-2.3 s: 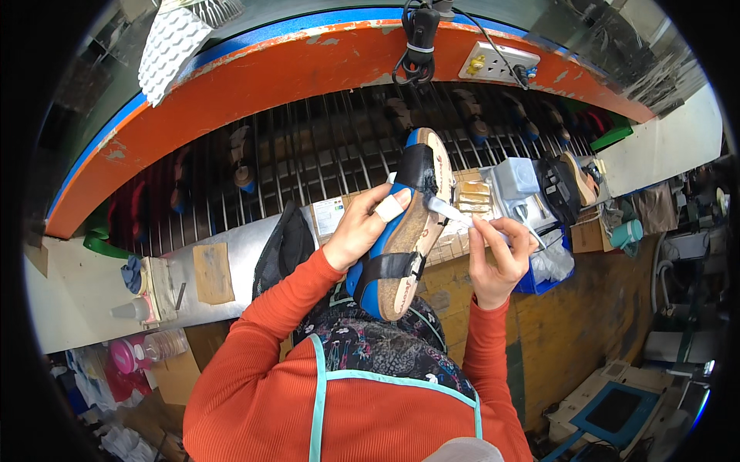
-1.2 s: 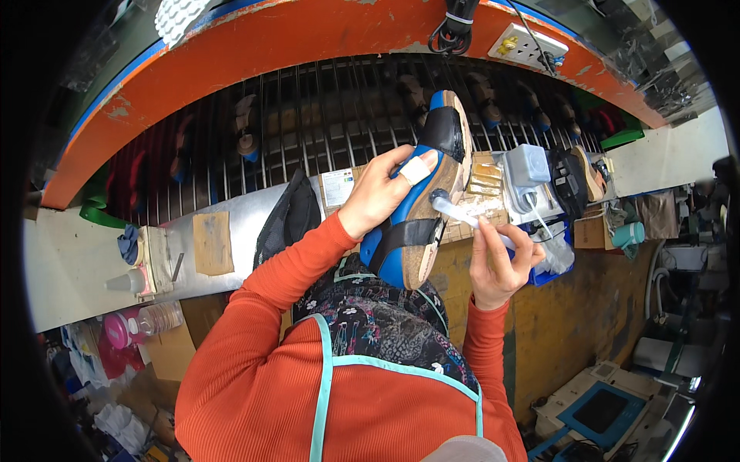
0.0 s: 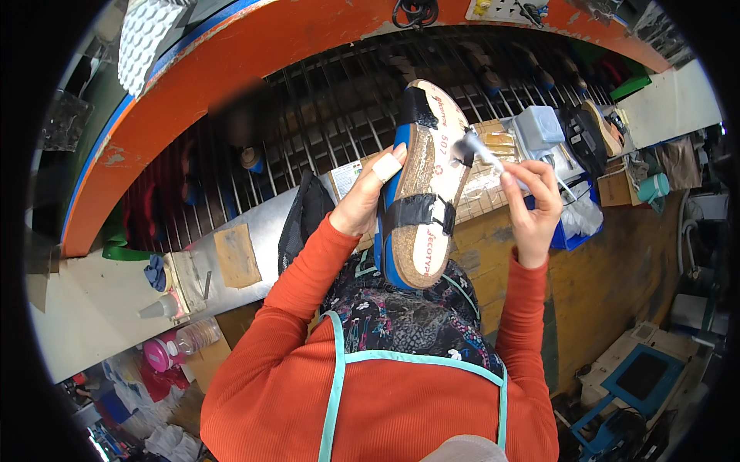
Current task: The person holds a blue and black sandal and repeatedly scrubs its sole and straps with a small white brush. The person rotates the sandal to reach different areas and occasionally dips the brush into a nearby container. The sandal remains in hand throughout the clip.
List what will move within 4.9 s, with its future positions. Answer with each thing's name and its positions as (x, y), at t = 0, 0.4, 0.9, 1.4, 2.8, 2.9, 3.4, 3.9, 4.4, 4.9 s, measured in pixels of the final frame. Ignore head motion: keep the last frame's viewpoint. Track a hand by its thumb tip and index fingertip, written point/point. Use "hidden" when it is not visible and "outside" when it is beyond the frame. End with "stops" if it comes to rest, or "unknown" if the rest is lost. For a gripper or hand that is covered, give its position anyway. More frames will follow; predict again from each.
blue and black sandal: (421, 185) (403, 165) (404, 165) (407, 166) (397, 170) (397, 167) (416, 190) (401, 234) (415, 206) (397, 149)
small white brush: (491, 159) (463, 229) (453, 201) (457, 215) (453, 219) (456, 219) (470, 209) (443, 208) (478, 186) (431, 217)
left hand: (401, 146)/(429, 148) (392, 145)/(396, 143) (408, 156)/(397, 146) (412, 149)/(402, 143) (394, 143)/(393, 136) (393, 136)/(398, 135) (418, 144)/(439, 149) (418, 200)/(453, 226) (420, 179)/(447, 158) (354, 116)/(397, 117)
right hand: (502, 178)/(503, 164) (474, 241)/(474, 227) (468, 217)/(470, 201) (473, 225)/(472, 212) (466, 230)/(467, 216) (467, 231)/(470, 217) (482, 214)/(482, 201) (456, 205)/(450, 192) (492, 195)/(493, 181) (451, 231)/(451, 214)

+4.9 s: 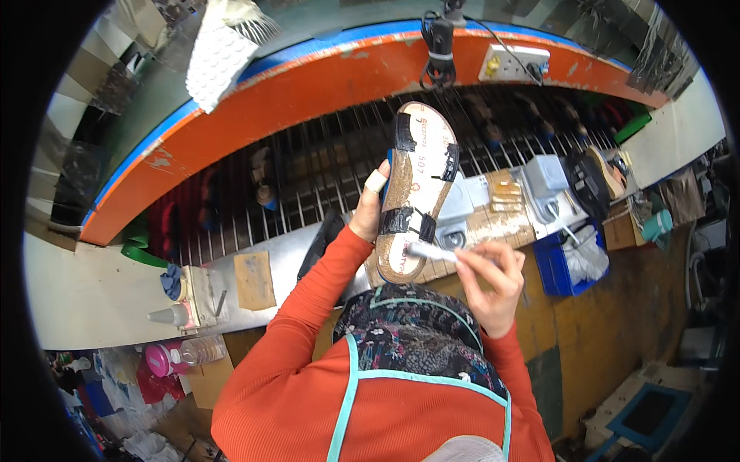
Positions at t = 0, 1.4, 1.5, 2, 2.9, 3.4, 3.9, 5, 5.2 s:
blue and black sandal: (416, 193) (383, 222) (378, 220) (324, 186) hidden hidden (317, 156) stops
blue and black sandal: (424, 147) (424, 147) (424, 147) (424, 147) (419, 147) (416, 147) (394, 239) (398, 156) (390, 146)
small white brush: (443, 254) (524, 219) (523, 222) (629, 176) hidden hidden (488, 260) (474, 253) (474, 253)
tan wedge sandal with orange strap: (608, 172) (608, 172) (608, 172) (608, 172) (608, 172) (608, 172) (608, 172) (597, 182) (603, 172)
left hand: (381, 161)/(417, 165) (368, 191)/(384, 194) (359, 190)/(378, 190) (305, 184)/(327, 177) (320, 185)/(324, 177) (340, 163)/(354, 167) (370, 216)/(394, 223) (395, 159)/(407, 160) (390, 155)/(400, 157)
right hand: (460, 267)/(460, 252) (502, 234)/(501, 226) (509, 235)/(509, 228) (622, 175)/(618, 174) (408, 177)/(410, 161) (418, 141)/(424, 139) (485, 263)/(484, 262) (607, 189)/(616, 197) (614, 177)/(626, 181)

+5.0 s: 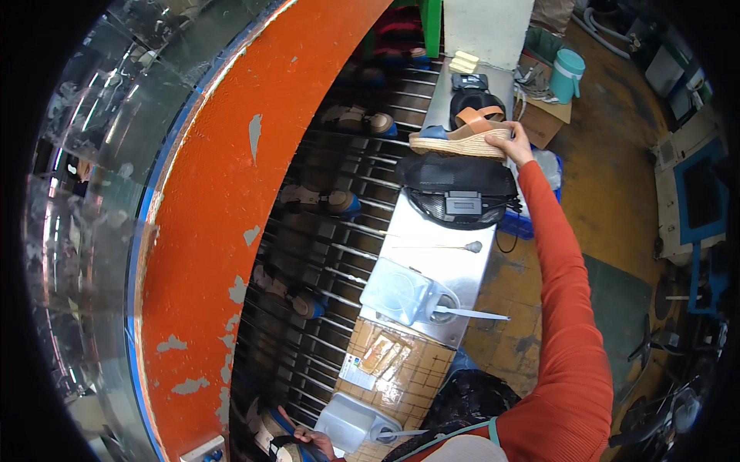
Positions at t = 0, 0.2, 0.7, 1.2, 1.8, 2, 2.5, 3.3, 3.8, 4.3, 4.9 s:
blue and black sandal: (281, 437) (269, 437) (267, 446) (264, 452) outside outside outside outside outside outside outside
small white brush: (405, 433) (405, 433) (405, 433) (405, 433) (405, 433) (401, 430) (407, 408) (408, 399) outside outside outside
left hand: (284, 430)/(291, 407) (279, 431)/(285, 409) (276, 435)/(278, 414) (276, 434)/(278, 414) outside outside outside outside outside outside outside
right hand: (485, 136)/(501, 123) (479, 127)/(497, 107) (283, 99)/(314, 92) (239, 128)/(263, 108) (301, 322)/(280, 305) (408, 422)/(397, 409) (413, 405)/(407, 401) (411, 397)/(416, 392) outside outside outside

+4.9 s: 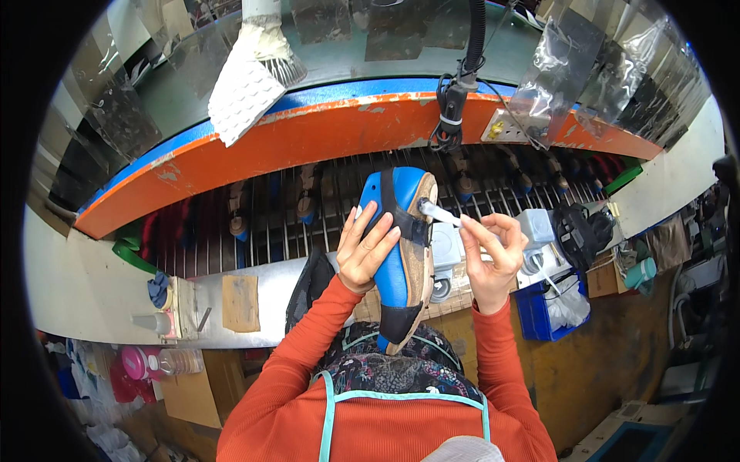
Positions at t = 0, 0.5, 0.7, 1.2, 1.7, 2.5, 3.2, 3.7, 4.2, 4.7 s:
blue and black sandal: (405, 256) (405, 251) (405, 254) (404, 256) (405, 262) (401, 256) (398, 252) (396, 252) (389, 246) (387, 245)
small white brush: (449, 217) (446, 225) (449, 223) (450, 227) (458, 220) (441, 241) (439, 255) (437, 240) (431, 251) (432, 273)
left hand: (394, 242)/(398, 229) (392, 235)/(400, 220) (394, 234)/(402, 218) (396, 238)/(403, 224) (397, 242)/(402, 227) (395, 238)/(395, 220) (390, 235)/(392, 219) (386, 236)/(392, 223) (381, 229)/(386, 215) (379, 227)/(378, 209)
right hand: (459, 233)/(465, 217) (461, 237)/(462, 224) (463, 235)/(466, 219) (461, 239)/(464, 225) (468, 235)/(473, 221) (460, 251)/(457, 238) (450, 270)/(451, 257) (452, 258)/(454, 243) (446, 262)/(446, 249) (440, 281)/(441, 268)

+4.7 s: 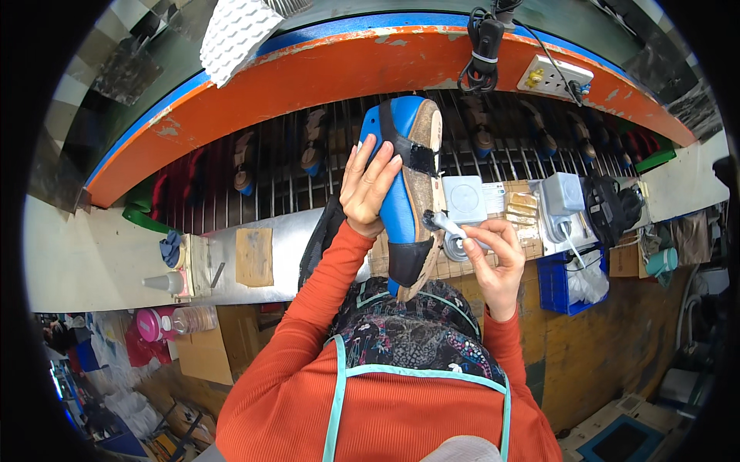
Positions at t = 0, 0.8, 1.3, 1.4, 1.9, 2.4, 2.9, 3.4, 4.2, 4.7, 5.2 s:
blue and black sandal: (408, 196) (410, 194) (405, 193) (403, 191) (406, 189) (405, 180) (402, 180) (407, 184) (409, 205) (418, 220) (421, 229)
small white brush: (457, 231) (458, 249) (451, 221) (449, 225) (444, 246) (457, 242) (447, 222) (447, 225) (426, 197) (437, 197) (441, 209)
left hand: (399, 176)/(399, 156) (401, 176)/(398, 154) (395, 175)/(393, 153) (393, 173)/(392, 151) (392, 171)/(393, 144) (391, 169)/(389, 136) (383, 171)/(386, 139) (393, 178)/(390, 147) (406, 237)/(410, 209) (411, 275)/(434, 240) (402, 284)/(440, 251)
right hand: (464, 241)/(466, 226) (465, 258)/(465, 245) (459, 236)/(463, 223) (457, 238)/(460, 225) (454, 254)/(457, 242) (463, 251)/(463, 239) (457, 237)/(459, 224) (453, 235)/(455, 221) (433, 206)/(431, 193) (443, 203)/(441, 191) (450, 206)/(446, 193)

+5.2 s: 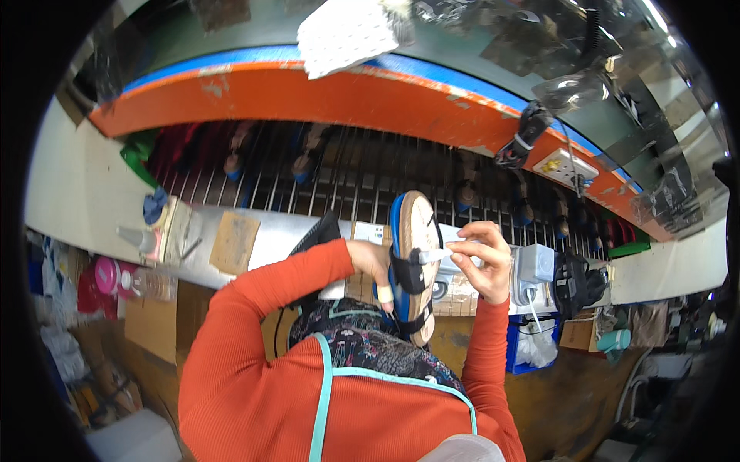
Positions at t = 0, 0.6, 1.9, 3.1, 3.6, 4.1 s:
blue and black sandal: (413, 266) (348, 240) (421, 255) (416, 257) (412, 241) (410, 236)
small white brush: (441, 254) (457, 313) (459, 266) (464, 250) (447, 245) (441, 250)
left hand: (384, 311)/(423, 289) (299, 226)/(368, 205) (407, 214)/(432, 234) (410, 220)/(428, 242) (407, 203)/(424, 225) (405, 202)/(418, 223)
right hand: (448, 253)/(449, 241) (459, 317)/(460, 317) (467, 282)/(474, 272) (470, 261)/(476, 250) (452, 261)/(459, 250) (448, 263)/(454, 252)

